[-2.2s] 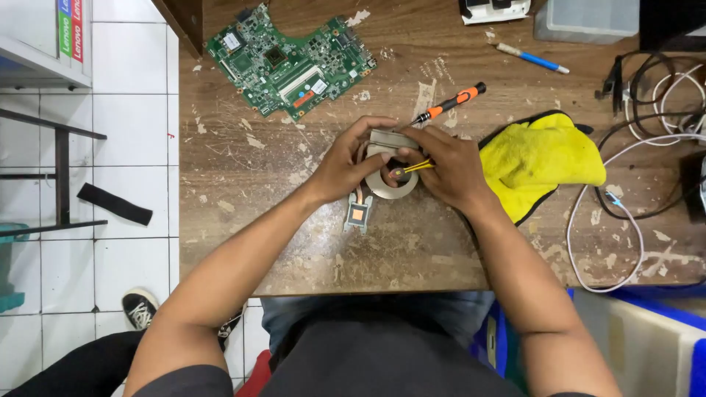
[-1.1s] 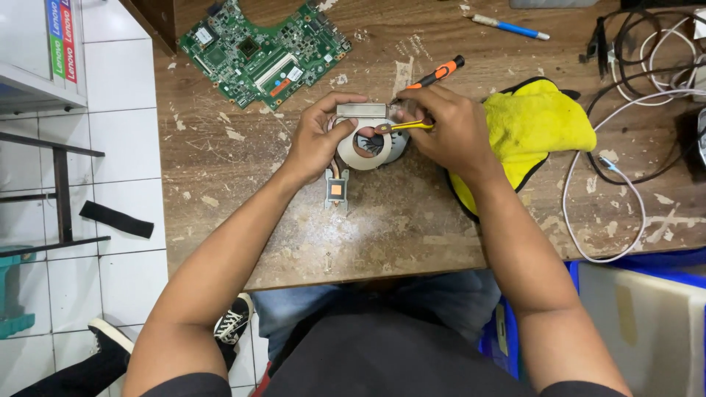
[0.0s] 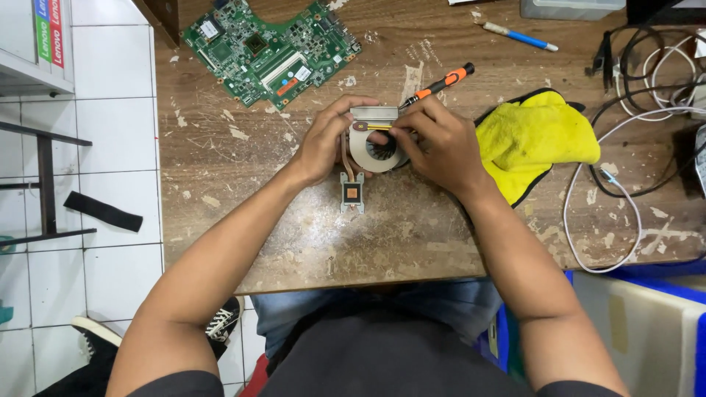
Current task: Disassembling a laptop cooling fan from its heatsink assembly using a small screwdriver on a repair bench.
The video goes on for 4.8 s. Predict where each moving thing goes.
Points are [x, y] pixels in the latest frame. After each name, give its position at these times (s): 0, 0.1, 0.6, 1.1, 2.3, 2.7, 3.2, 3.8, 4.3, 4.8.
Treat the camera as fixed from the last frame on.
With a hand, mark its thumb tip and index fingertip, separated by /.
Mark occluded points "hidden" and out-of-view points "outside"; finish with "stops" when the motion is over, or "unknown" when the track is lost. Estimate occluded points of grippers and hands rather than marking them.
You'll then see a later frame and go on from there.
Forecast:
silver heatsink assembly with copper pipe: [366, 148] [365, 149] [364, 146] [362, 148] [351, 133] [356, 135] [364, 144] [366, 148] [363, 143] [357, 139]
small yellow-handled brush: [396, 128] [393, 130] [396, 144] [402, 127] [412, 142] [398, 149] [391, 138] [395, 131] [405, 124] [421, 119]
left hand: [347, 119]/[372, 99] [346, 117]/[370, 99] [347, 117]/[373, 104] [347, 107]/[370, 102] [324, 98]/[345, 86] [332, 101]/[354, 88] [347, 102]/[372, 93] [347, 102]/[369, 95] [347, 104]/[368, 96] [329, 100]/[349, 90]
right hand: [395, 125]/[397, 128] [392, 129]/[394, 132] [390, 143]/[393, 142] [400, 125]/[402, 128] [407, 144]/[408, 142] [390, 149]/[390, 149] [387, 135]/[387, 138] [392, 128]/[394, 128] [404, 123]/[406, 123] [417, 116]/[418, 116]

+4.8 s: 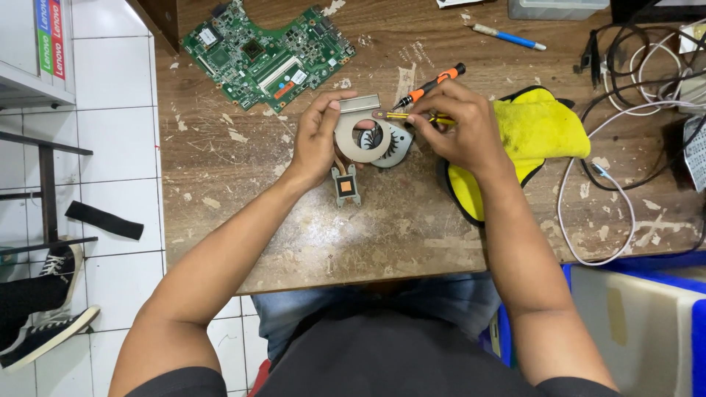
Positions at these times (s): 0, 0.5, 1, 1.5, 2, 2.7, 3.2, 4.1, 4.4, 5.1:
small yellow-handled brush: [415, 117] [413, 135] [390, 136] [410, 117] [406, 136] [382, 135] [388, 126] [396, 123] stops
left hand: [326, 101]/[345, 91] [319, 100]/[337, 89] [335, 103]/[356, 91] [334, 102]/[355, 91] [317, 98]/[335, 82] [335, 106]/[356, 99] [342, 104]/[370, 100] [345, 115]/[365, 101] [338, 108]/[359, 96] [337, 107]/[365, 96]
right hand: [412, 114]/[412, 114] [406, 137]/[408, 134] [386, 135]/[389, 135] [406, 116]/[409, 117] [402, 139]/[407, 137] [380, 131]/[384, 134] [382, 125]/[385, 125] [391, 121]/[395, 123] stops

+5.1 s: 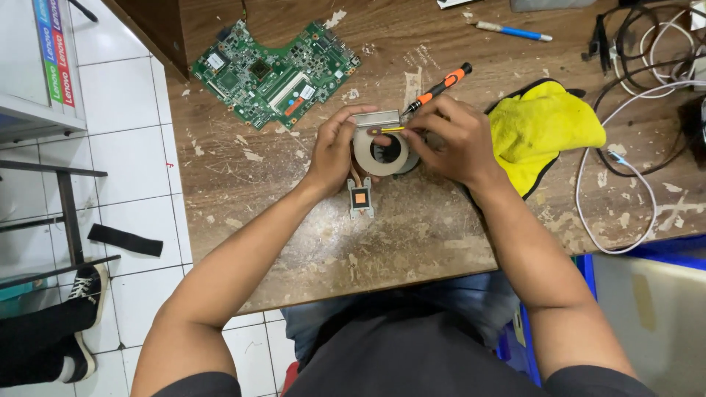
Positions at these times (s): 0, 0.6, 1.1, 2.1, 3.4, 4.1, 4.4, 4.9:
small yellow-handled brush: [409, 130] [427, 126] [421, 127] [405, 143] [422, 131] [421, 130] [433, 134] [417, 152]
right hand: [403, 128]/[409, 129] [420, 124]/[427, 126] [417, 127]/[418, 126] [401, 142]/[406, 145] [417, 132]/[425, 135] [414, 132]/[425, 135] [425, 136]/[440, 134] [410, 155]/[422, 156]

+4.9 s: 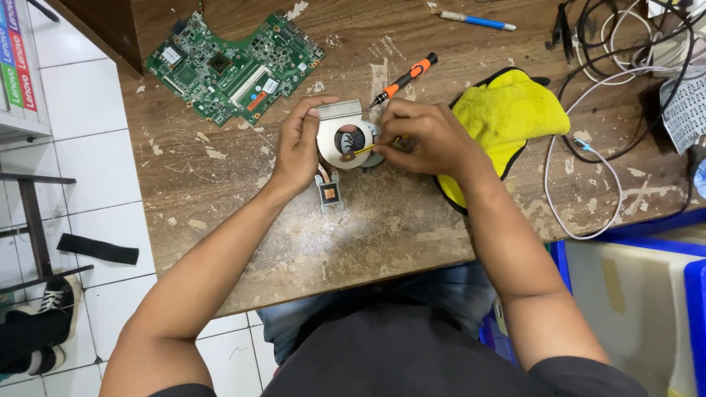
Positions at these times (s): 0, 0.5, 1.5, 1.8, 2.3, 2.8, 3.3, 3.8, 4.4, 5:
silver heatsink assembly with copper pipe: [336, 143] [338, 145] [337, 145] [343, 150] [342, 144] [334, 129] [333, 135] [340, 150] [343, 145] [334, 142]
small yellow-handled brush: [382, 143] [381, 120] [384, 118] [374, 123] [374, 134] [387, 138] [397, 119] [388, 123] [370, 138] [391, 119]
left hand: [312, 112]/[337, 99] [313, 112]/[340, 98] [317, 111]/[340, 100] [321, 114]/[343, 105] [319, 114]/[341, 100] [296, 105]/[318, 83] [299, 107]/[318, 92] [317, 114]/[337, 103] [315, 113]/[339, 98] [308, 109]/[328, 98]
right hand: [376, 147]/[387, 147] [377, 123]/[386, 125] [376, 121]/[387, 125] [367, 127]/[377, 131] [365, 134]/[377, 138] [382, 143]/[395, 139] [390, 120]/[403, 122] [380, 126]/[393, 131] [366, 142]/[380, 143] [383, 120]/[397, 123]

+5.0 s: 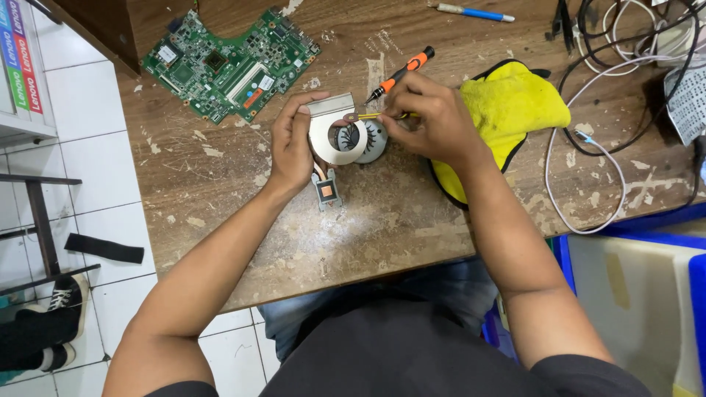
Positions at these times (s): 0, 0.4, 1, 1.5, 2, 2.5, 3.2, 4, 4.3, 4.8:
silver heatsink assembly with copper pipe: [331, 139] [328, 134] [335, 140] [341, 143] [330, 123] [327, 132] [340, 146] [327, 135] [335, 142] [335, 133]
small yellow-handled brush: [387, 115] [393, 128] [374, 126] [370, 122] [377, 135] [395, 111] [364, 140] [391, 114] [382, 116] [369, 146]
left hand: [304, 107]/[324, 95] [292, 105]/[314, 86] [308, 107]/[332, 91] [316, 111]/[340, 94] [288, 101]/[306, 78] [295, 104]/[313, 90] [314, 113]/[339, 100] [293, 105]/[314, 92] [308, 109]/[329, 96] [303, 110]/[329, 89]
right hand: [379, 117]/[393, 119] [382, 132]/[400, 129] [366, 126]/[378, 129] [363, 123]/[373, 128] [372, 139]/[383, 141] [385, 114]/[399, 116] [359, 143]/[373, 145] [382, 114]/[398, 117] [373, 121]/[386, 119] [364, 146]/[377, 146]

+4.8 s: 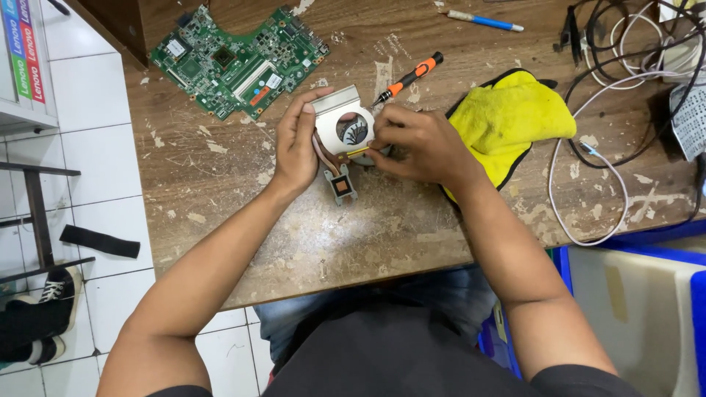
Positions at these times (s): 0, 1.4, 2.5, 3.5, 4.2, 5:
silver heatsink assembly with copper pipe: [341, 135] [333, 129] [343, 141] [322, 131] [325, 125] [346, 123]
small yellow-handled brush: [375, 149] [389, 148] [384, 124] [413, 114] [413, 114] hidden
laptop cooling fan: [365, 140] [365, 140] [365, 140] [368, 142] [397, 132] [372, 101]
left hand: [310, 110]/[337, 91] [290, 101]/[313, 82] [313, 107]/[339, 95] [281, 101]/[300, 84] [295, 100]/[309, 79] [354, 135]/[328, 81]
right hand: [369, 149]/[383, 149] [383, 151]/[393, 147] [379, 125]/[390, 127] [365, 179]/[358, 118] [411, 151]/[372, 115] [371, 136]/[385, 62]

